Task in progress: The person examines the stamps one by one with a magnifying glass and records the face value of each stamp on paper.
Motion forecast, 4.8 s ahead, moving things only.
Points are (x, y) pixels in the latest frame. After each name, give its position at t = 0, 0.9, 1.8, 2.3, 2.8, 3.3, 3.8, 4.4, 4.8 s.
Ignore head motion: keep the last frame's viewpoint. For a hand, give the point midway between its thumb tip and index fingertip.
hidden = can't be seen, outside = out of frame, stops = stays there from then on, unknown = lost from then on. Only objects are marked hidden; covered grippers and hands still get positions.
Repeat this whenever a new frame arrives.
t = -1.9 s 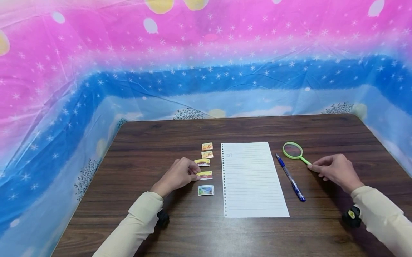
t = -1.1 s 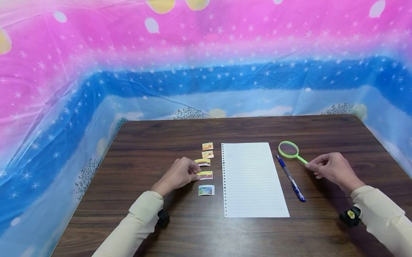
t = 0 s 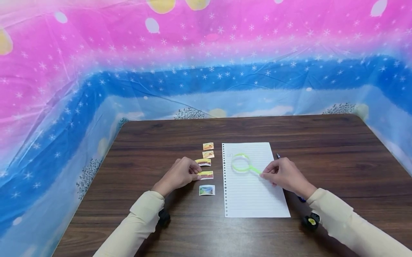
green magnifying glass: (245, 165) (220, 174) (215, 175) (221, 170) (241, 158) (269, 149) (290, 146) (293, 149) (292, 150)
right hand: (256, 173) (232, 180) (228, 182) (234, 177) (252, 168) (276, 160) (295, 159) (296, 161) (295, 163)

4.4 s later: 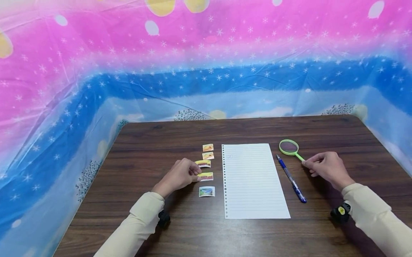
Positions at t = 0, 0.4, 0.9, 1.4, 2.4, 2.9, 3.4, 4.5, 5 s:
blue ballpoint pen: (291, 178) (291, 178) (291, 178) (291, 178) (292, 180) (289, 179) (291, 172) (295, 154) (295, 145)
left hand: (198, 175) (198, 174) (200, 173) (213, 172) (235, 190) (237, 195) unknown
right hand: (296, 162) (295, 164) (296, 162) (295, 161) (282, 179) (283, 180) (285, 172) (286, 150) (282, 143)

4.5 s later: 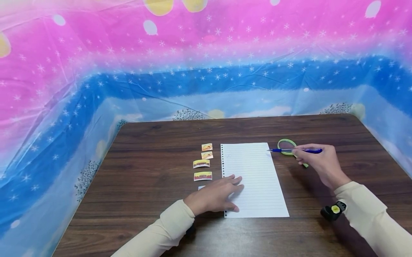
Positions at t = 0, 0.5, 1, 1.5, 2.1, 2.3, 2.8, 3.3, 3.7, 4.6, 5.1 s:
blue ballpoint pen: (295, 151) (293, 144) (282, 141) (273, 141) (264, 142) (261, 144) stops
right hand: (285, 149) (281, 142) (268, 141) (257, 142) (246, 145) (243, 147) stops

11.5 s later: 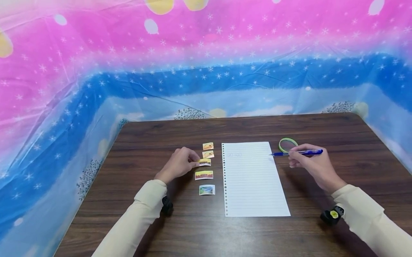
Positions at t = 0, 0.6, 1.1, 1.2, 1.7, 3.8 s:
blue ballpoint pen: (296, 153) (301, 155) (301, 158) (301, 159) (294, 168) (291, 183)
right hand: (282, 152) (289, 153) (292, 157) (293, 159) (289, 168) (294, 160)

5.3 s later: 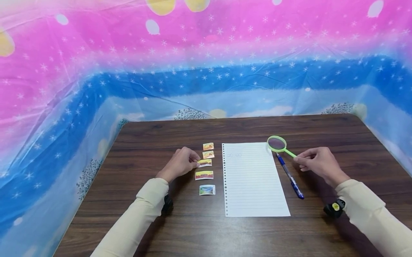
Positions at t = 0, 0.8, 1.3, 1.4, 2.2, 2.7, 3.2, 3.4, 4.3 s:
green magnifying glass: (281, 146) (241, 157) (222, 161) (219, 159) (213, 160) (231, 150) (254, 142) (262, 141) (294, 146)
right hand: (288, 157) (252, 165) (233, 167) (231, 167) (226, 167) (242, 159) (264, 153) (271, 153) (299, 157)

